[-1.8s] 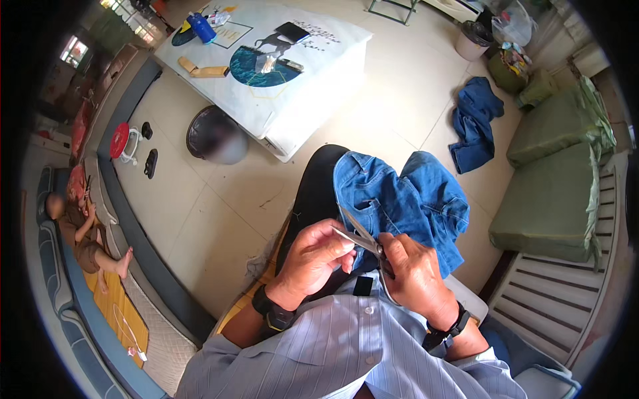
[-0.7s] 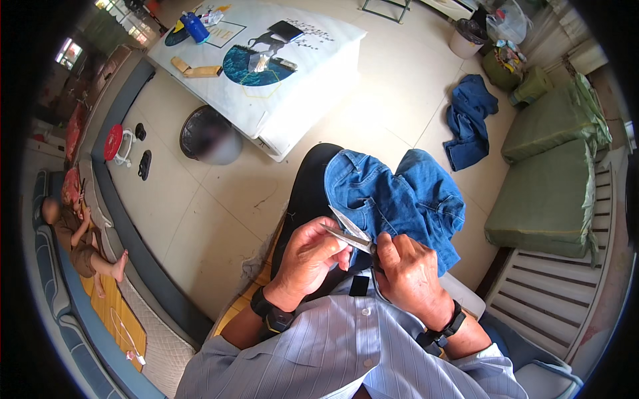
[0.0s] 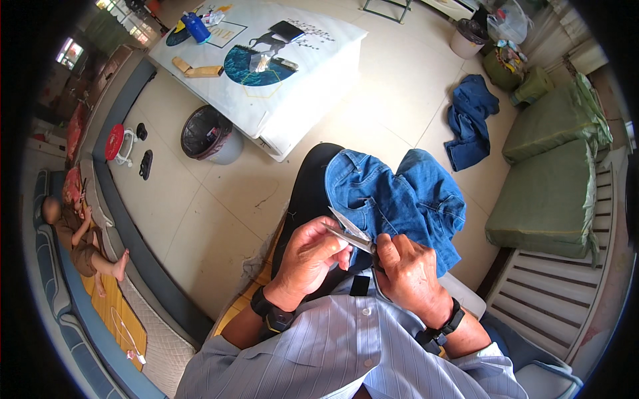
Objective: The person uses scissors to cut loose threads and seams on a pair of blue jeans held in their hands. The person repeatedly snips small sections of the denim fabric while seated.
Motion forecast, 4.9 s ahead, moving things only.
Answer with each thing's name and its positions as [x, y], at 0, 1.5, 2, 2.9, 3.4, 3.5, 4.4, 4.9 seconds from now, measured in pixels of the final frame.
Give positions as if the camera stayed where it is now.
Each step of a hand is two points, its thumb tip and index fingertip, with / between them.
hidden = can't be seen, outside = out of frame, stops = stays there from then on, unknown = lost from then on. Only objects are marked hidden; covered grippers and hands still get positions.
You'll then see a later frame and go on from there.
large metal scissors: [369, 246] [374, 242] [327, 210] [354, 189] [345, 206] [340, 211] [357, 183] [346, 197]
blue jeans: [395, 205] [391, 206] [376, 202] [389, 203] [394, 202] stops
left hand: [340, 237]/[341, 235] [331, 237]/[328, 233] [254, 211]/[268, 205] [324, 242]/[319, 230] [336, 235]/[330, 221] [336, 235]/[330, 220] [335, 235]/[337, 226] [330, 240]/[327, 233]
right hand: [382, 260]/[382, 242] [382, 258]/[379, 240] [345, 226]/[340, 208] [343, 225]/[340, 198] [350, 227]/[346, 196] [346, 228]/[340, 199] [354, 222]/[346, 198] [344, 231]/[338, 212]

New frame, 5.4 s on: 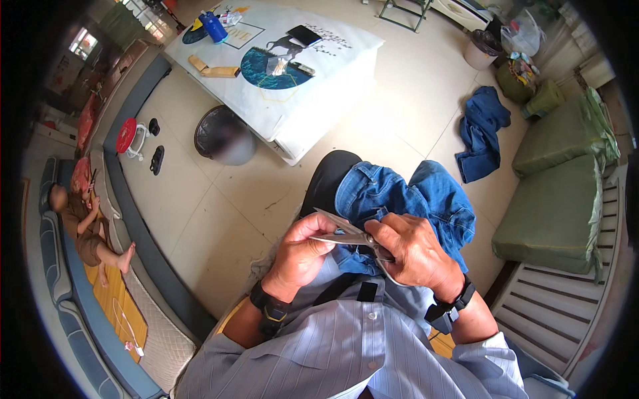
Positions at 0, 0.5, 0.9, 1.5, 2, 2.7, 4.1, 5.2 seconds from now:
large metal scissors: [364, 239] [362, 241] [361, 241] [364, 242] [364, 242] [366, 243] [366, 202] [364, 217]
blue jeans: [405, 209] [404, 210] [403, 210] [402, 210] [402, 210] [400, 211] [401, 213] [388, 209]
left hand: [331, 242]/[334, 233] [329, 244]/[332, 236] [329, 244]/[333, 235] [327, 239]/[331, 231] [330, 241]/[332, 237] [331, 243]/[332, 234] [340, 259]/[336, 249] [306, 237]/[310, 227]
right hand: [382, 249]/[372, 230] [380, 250]/[373, 232] [381, 252]/[374, 232] [381, 252]/[375, 233] [382, 250]/[375, 232] [384, 250]/[378, 234] [362, 240]/[349, 215] [355, 252]/[350, 224]

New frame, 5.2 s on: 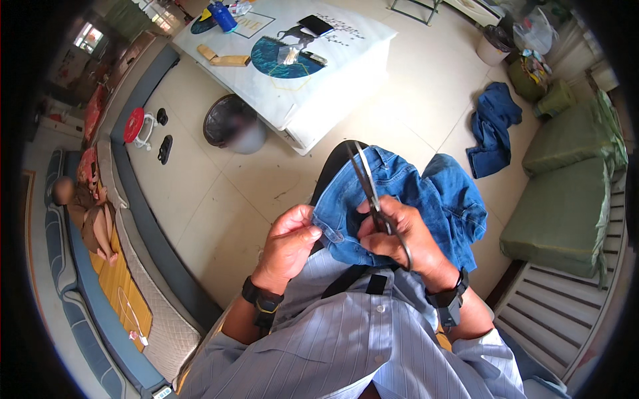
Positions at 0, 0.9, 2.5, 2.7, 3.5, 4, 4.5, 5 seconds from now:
large metal scissors: [376, 209] [422, 201] [399, 268] [396, 268] [416, 234] [392, 264] [381, 280] [373, 276]
blue jeans: [401, 201] [410, 204] [421, 209] [420, 209] [414, 205] [404, 211] stops
left hand: [317, 228]/[322, 218] [356, 208]/[355, 183] [362, 211]/[361, 184] [362, 215]/[362, 186] [346, 215]/[333, 173] [302, 226]/[295, 208] [326, 231]/[323, 228] [323, 232]/[322, 230]
right hand: [366, 245]/[362, 216] [396, 231]/[404, 201] [407, 295]/[378, 287] [400, 293]/[376, 284] [394, 270]/[397, 244] [378, 296]/[379, 275] [374, 311]/[370, 293] [367, 304]/[362, 293]

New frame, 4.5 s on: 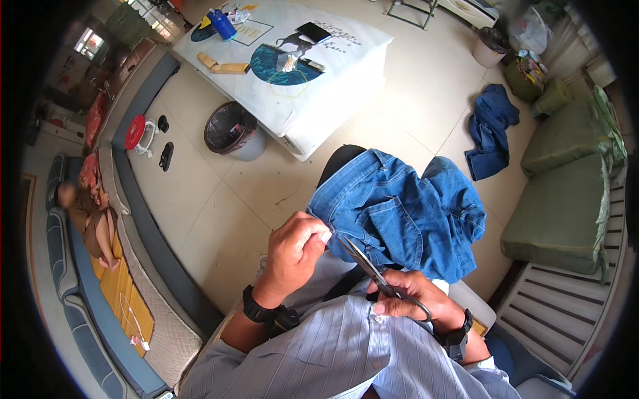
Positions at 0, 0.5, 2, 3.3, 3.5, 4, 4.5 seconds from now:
large metal scissors: [380, 281] [373, 278] [416, 232] [542, 129] [535, 108] [429, 144] [430, 145]
blue jeans: [401, 214] [401, 214] [394, 209] [456, 189] [458, 183] [403, 201] [403, 203]
left hand: [325, 233]/[323, 231] [323, 235]/[321, 232] [302, 230]/[303, 217] [377, 229]/[399, 213] [385, 241]/[405, 218] [350, 223]/[352, 199] [310, 190]/[317, 192]
right hand: [375, 312]/[370, 294] [368, 305]/[363, 295] [393, 267]/[395, 235] [520, 164]/[510, 124] [513, 143]/[506, 109] [411, 175]/[412, 151] [413, 168]/[413, 147]

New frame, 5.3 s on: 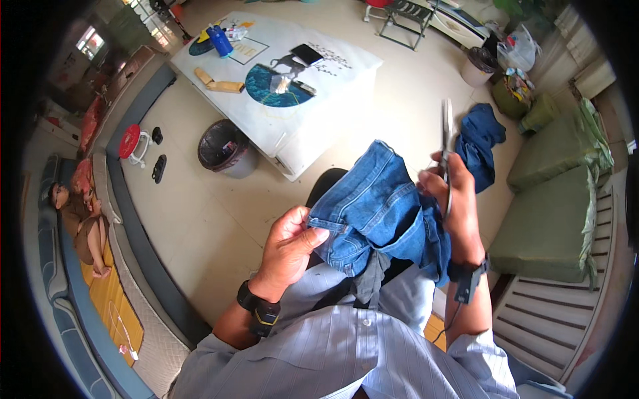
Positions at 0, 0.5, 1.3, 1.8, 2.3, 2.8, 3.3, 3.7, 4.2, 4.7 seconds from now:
large metal scissors: [446, 160] [379, 204] [375, 227] [375, 226] [399, 244] [382, 279] stops
blue jeans: [381, 214] [388, 215] [387, 218] [392, 218] [398, 215] stops
left hand: [324, 228]/[322, 221] [328, 223]/[327, 203] [325, 249]/[322, 233] [339, 258]/[339, 239] [350, 239]/[343, 222] [350, 235]/[344, 217] [348, 230]/[344, 218] stops
right hand: [425, 173]/[432, 160] [376, 227]/[383, 196] [358, 256]/[363, 226] [354, 258]/[356, 224] [379, 274]/[378, 248] [374, 308]/[367, 292] [375, 308]/[366, 293] stops

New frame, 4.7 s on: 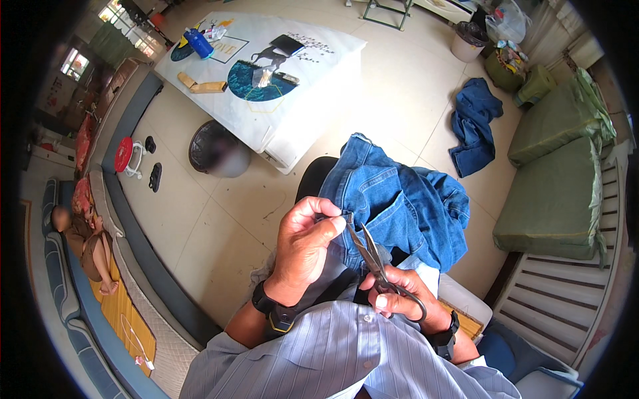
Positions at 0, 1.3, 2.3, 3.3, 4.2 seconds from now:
large metal scissors: [378, 271] [380, 272] [376, 272] [381, 198] [406, 189]
left hand: [339, 222]/[333, 211] [340, 221]/[334, 211] [339, 225]/[332, 214] [346, 244]/[346, 224] [331, 231]/[324, 217]
right hand: [376, 302]/[366, 289] [380, 299]/[366, 290] [367, 300]/[364, 289] [359, 224]/[362, 203] [373, 215]/[384, 189]

